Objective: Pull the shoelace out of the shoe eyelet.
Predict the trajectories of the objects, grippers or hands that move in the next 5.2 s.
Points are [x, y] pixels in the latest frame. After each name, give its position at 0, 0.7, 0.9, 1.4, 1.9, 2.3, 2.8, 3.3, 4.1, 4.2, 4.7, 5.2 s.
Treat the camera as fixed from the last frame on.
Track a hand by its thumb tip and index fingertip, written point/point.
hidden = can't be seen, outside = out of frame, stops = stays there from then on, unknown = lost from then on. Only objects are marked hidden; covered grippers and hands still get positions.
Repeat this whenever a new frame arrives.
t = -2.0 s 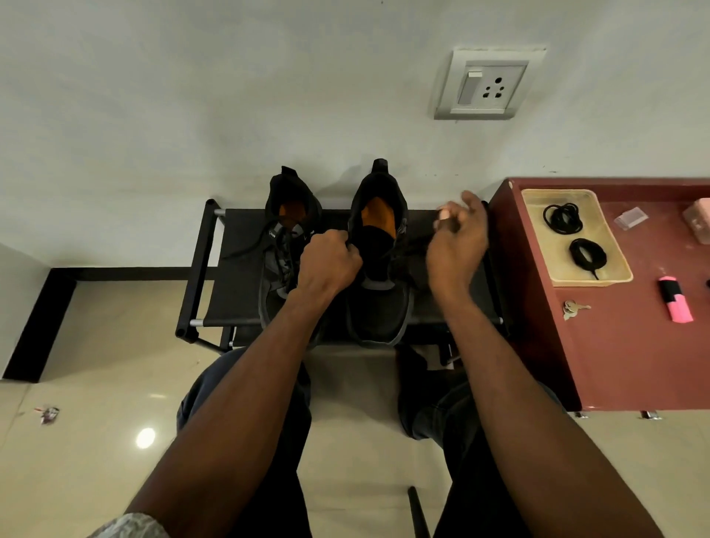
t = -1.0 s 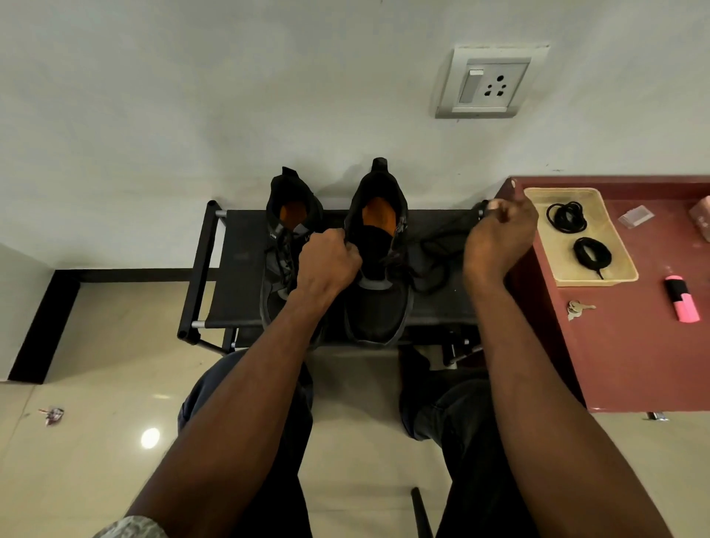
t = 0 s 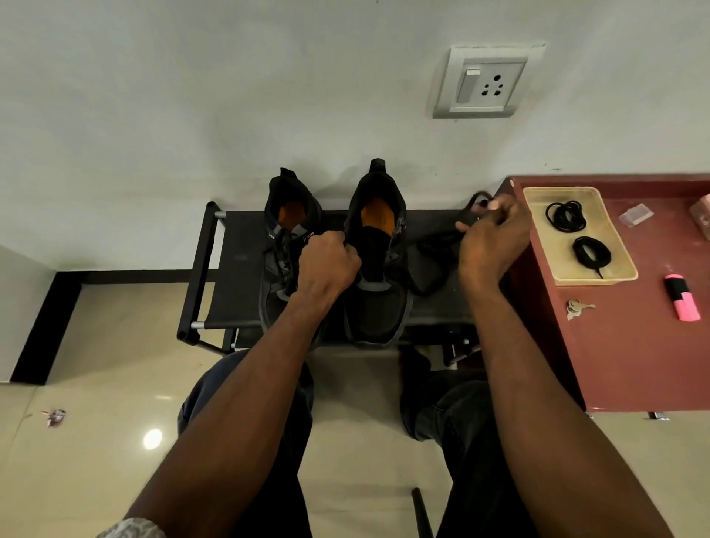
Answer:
black shoelace: [435, 253] [409, 300] [403, 302] [415, 292] [391, 298] [336, 275] [385, 289] [385, 284] [332, 240] [365, 251] [359, 244] [332, 223]
left hand: [344, 245]/[340, 259] [350, 243]/[343, 259] [353, 241]/[344, 260] [367, 235]/[355, 226] [372, 252]/[368, 256] [234, 206]/[236, 207] [387, 274]/[381, 272] [391, 277]/[381, 270] [299, 192]/[301, 199] [377, 239]/[372, 240] [364, 230]/[360, 233] [341, 208]/[335, 212]
right hand: [498, 209]/[492, 202] [396, 272]/[406, 271] [401, 270]/[413, 276] [421, 245]/[421, 254] [393, 243]/[414, 257] [395, 245]/[422, 259] [392, 243]/[414, 263] [391, 243]/[410, 259] [396, 244]/[413, 258] stops

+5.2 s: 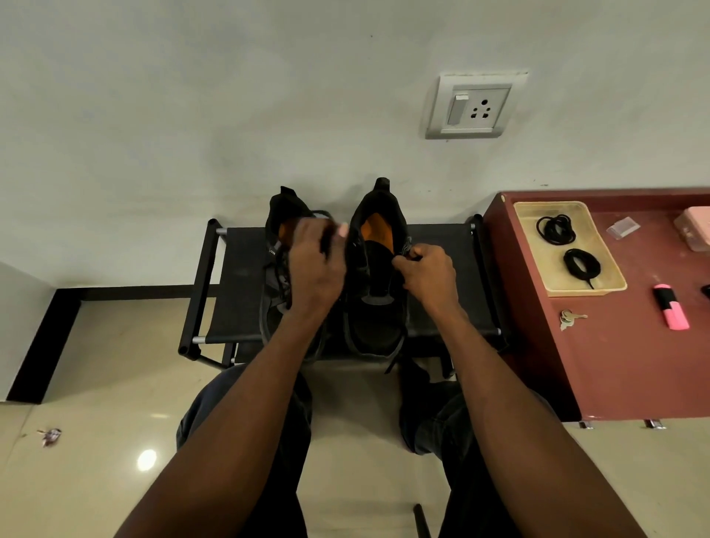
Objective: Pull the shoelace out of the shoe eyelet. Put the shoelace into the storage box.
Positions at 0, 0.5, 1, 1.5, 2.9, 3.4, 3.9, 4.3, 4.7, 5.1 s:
black shoelace: [333, 238] [376, 277] [377, 276] [390, 309] [378, 260] [364, 382] [349, 291] [352, 294] [347, 303] [340, 315]
left hand: [341, 224]/[335, 228] [378, 271]/[373, 278] [362, 270]/[353, 284] [333, 300]/[330, 325] [327, 286]/[337, 314] [342, 247]/[354, 275] [300, 221]/[353, 282] [319, 227]/[383, 315] [310, 232]/[383, 323] [306, 238]/[380, 334]
right hand: [397, 259]/[412, 273] [396, 258]/[408, 272] [407, 271]/[407, 257] [423, 294]/[420, 312] [424, 243]/[404, 228] [343, 334]/[334, 349] [355, 325]/[343, 346] [370, 273]/[359, 296] [370, 248]/[373, 280] [370, 233]/[364, 263]

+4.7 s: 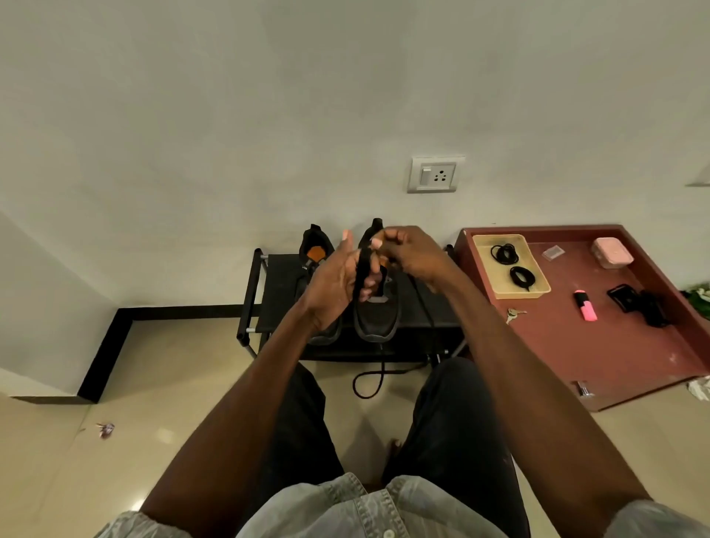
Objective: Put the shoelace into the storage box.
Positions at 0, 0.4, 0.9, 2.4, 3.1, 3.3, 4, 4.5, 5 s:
black shoelace: [363, 266] [360, 269] [364, 268] [365, 273] [462, 260] [473, 267] [491, 255] [494, 268] [489, 262]
left hand: [348, 231]/[379, 272] [348, 232]/[378, 278] [348, 230]/[382, 277] [357, 240]/[358, 288] [464, 249]/[463, 270] [460, 267]/[457, 262] [469, 249]/[465, 251] [466, 256]/[462, 256] [465, 254]/[462, 260]
right hand: [373, 243]/[375, 258] [373, 234]/[371, 247] [375, 247]/[373, 263] [377, 288]/[364, 282] [458, 274]/[451, 277] [481, 272]/[478, 271] [500, 259]/[502, 258] [501, 257]/[505, 257] [496, 257]/[488, 258]

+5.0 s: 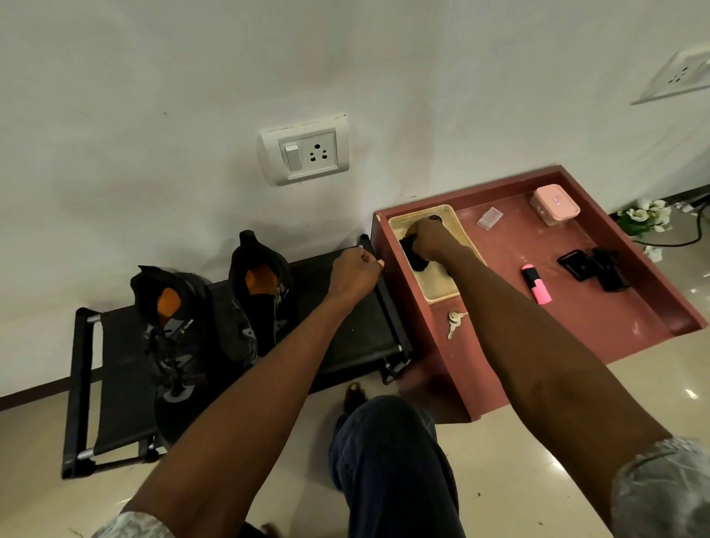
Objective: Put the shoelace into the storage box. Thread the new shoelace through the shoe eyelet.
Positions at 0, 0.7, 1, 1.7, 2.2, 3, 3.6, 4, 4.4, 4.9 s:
black shoelace: [171, 359] [171, 359] [171, 359] [174, 360] [175, 348] [166, 337] [167, 341] [168, 341] [169, 342] [168, 348]
left hand: [379, 260]/[377, 267] [366, 259]/[370, 261] [307, 301]/[312, 296] [132, 388]/[126, 368] [138, 354]/[139, 352] [29, 367]/[17, 352] [137, 344]/[137, 328] [87, 331]/[97, 328] [44, 368]/[52, 362] [110, 329]/[117, 334]
right hand: [421, 245]/[413, 247] [398, 246]/[393, 256] [351, 292]/[341, 297] [192, 362]/[191, 355] [188, 346]/[184, 352] [220, 293]/[224, 312] [165, 343]/[169, 325] [194, 308]/[187, 308] [213, 317]/[211, 325] [178, 326]/[188, 344]

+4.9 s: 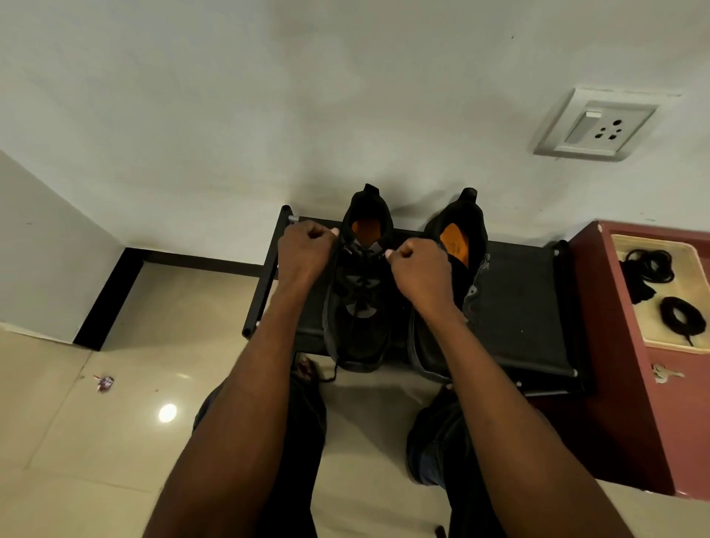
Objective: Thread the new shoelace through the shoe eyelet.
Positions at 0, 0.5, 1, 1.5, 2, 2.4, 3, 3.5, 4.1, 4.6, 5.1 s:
black shoelace: [362, 266] [361, 277] [368, 273] [366, 262] [373, 245] [371, 253] [371, 241] [372, 275] [365, 279] [368, 264] [375, 264]
left hand: [335, 227]/[335, 235] [363, 231]/[340, 245] [352, 225]/[344, 234] [367, 257]/[370, 244] [363, 247]/[361, 242] [348, 238]/[354, 224] [320, 197]/[323, 191] [296, 334]/[294, 336] [366, 234]/[346, 247] [339, 242]/[343, 245] [379, 240]/[379, 247]
right hand: [390, 250]/[397, 268] [377, 236]/[394, 249] [393, 232]/[400, 254] [378, 257]/[373, 257] [394, 239]/[392, 236] [390, 246]/[391, 231] [459, 199]/[442, 200] [414, 380]/[419, 378] [372, 231]/[392, 254] [393, 251]/[397, 247] [384, 242]/[394, 255]

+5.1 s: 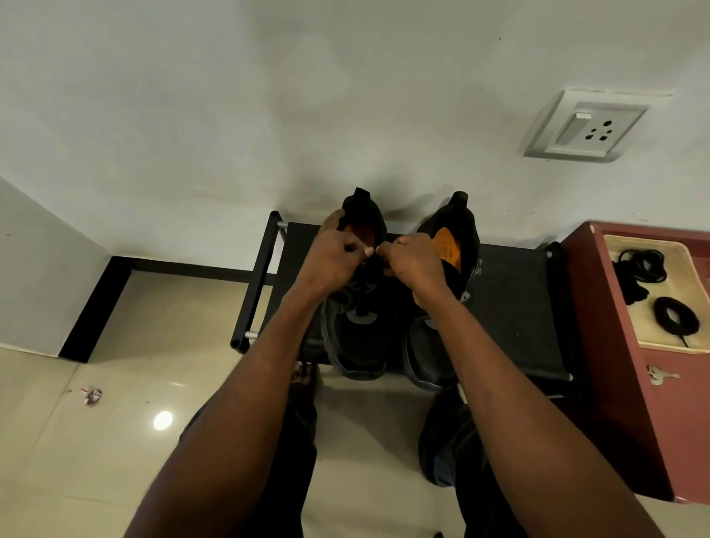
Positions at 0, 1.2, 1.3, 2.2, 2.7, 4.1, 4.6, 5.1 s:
black shoelace: [366, 272] [372, 268] [373, 269] [364, 274] [355, 268] [366, 249] [353, 273] [359, 273]
left hand: [370, 248]/[370, 255] [368, 252]/[372, 247] [367, 254]/[370, 255] [330, 249]/[329, 257] [344, 242]/[335, 257] [343, 244]/[338, 255] [345, 242]/[337, 254] [361, 244]/[337, 259]
right hand: [375, 250]/[385, 262] [382, 246]/[393, 261] [383, 246]/[394, 262] [392, 245]/[400, 262] [372, 257]/[366, 249] [408, 222]/[401, 217] [369, 265]/[358, 249] [374, 239]/[393, 222]

